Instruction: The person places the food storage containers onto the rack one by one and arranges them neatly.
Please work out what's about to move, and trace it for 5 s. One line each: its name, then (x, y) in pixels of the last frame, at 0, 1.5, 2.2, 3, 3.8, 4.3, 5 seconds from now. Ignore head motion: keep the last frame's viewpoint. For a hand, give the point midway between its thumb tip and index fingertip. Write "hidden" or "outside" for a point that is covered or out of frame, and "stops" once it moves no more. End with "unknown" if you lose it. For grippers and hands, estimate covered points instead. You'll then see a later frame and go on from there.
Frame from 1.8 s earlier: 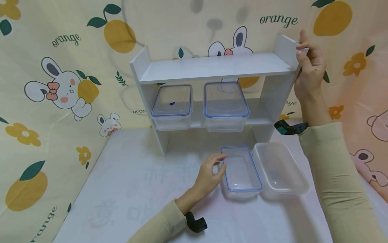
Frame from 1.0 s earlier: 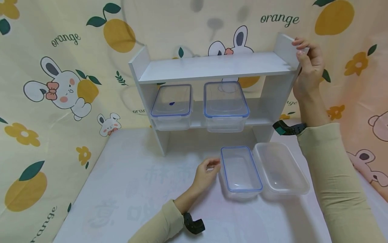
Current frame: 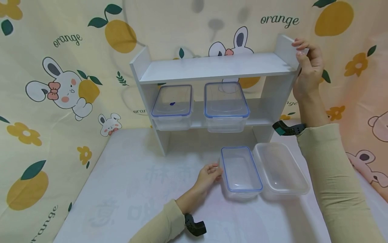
clear rectangular container with blue-rimmed lid: (241, 172) (241, 173) (238, 173) (234, 174) (230, 175) (228, 176) (227, 172)
left hand: (224, 168) (231, 171) (228, 169) (223, 169) (219, 172) (217, 173) (214, 169)

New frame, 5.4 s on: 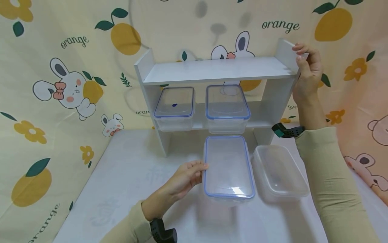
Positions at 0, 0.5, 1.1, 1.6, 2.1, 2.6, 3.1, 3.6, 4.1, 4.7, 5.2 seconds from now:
clear rectangular container with blue-rimmed lid: (228, 169) (225, 164) (220, 157) (217, 151) (214, 140) (213, 131) (214, 123) (209, 114) (204, 103) (198, 88) (197, 80)
left hand: (212, 168) (207, 163) (202, 155) (198, 149) (194, 138) (194, 129) (194, 120) (188, 111) (181, 100) (174, 84) (174, 77)

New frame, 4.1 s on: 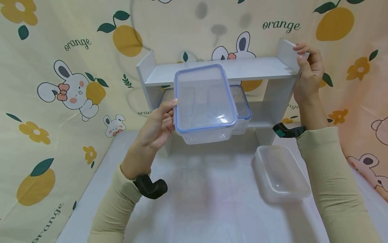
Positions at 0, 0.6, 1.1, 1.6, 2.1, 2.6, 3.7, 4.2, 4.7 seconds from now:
clear rectangular container with blue-rimmed lid: (205, 104) (198, 89) (197, 81) (193, 75) (192, 70) (191, 67) (189, 63) stops
left hand: (182, 101) (175, 85) (175, 78) (171, 71) (169, 69) (168, 68) (172, 70) (185, 71) (208, 69)

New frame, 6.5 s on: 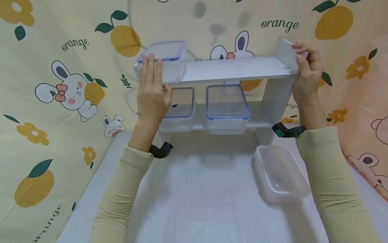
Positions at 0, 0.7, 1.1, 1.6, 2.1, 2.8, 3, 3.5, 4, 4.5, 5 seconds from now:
left hand: (165, 70) (173, 82) (185, 93) (204, 115) (215, 131) (233, 149) (237, 153) (249, 161) (252, 168) (255, 171) (260, 175)

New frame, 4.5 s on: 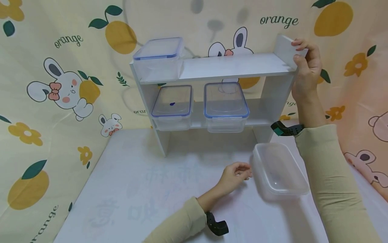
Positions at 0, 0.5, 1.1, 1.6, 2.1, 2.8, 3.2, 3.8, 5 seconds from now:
clear rectangular container with white-rimmed lid: (279, 171) (279, 171) (280, 171) (278, 171) (272, 172) (259, 173) (252, 174) (252, 174) (246, 179)
left hand: (254, 169) (258, 173) (266, 174) (264, 174) (259, 174) (246, 176) (239, 178) (241, 180) (234, 184)

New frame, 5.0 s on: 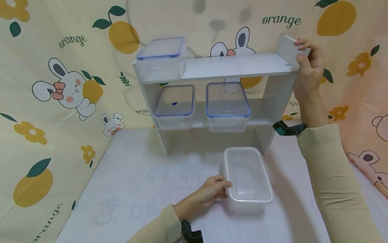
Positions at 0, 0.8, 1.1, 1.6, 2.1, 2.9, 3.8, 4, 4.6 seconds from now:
clear rectangular container with white-rimmed lid: (247, 178) (245, 180) (245, 180) (247, 180) (248, 177) (247, 168) (245, 160) (244, 158) (245, 150)
left hand: (236, 183) (232, 184) (232, 186) (232, 186) (230, 183) (228, 175) (225, 165) (224, 164) (223, 156)

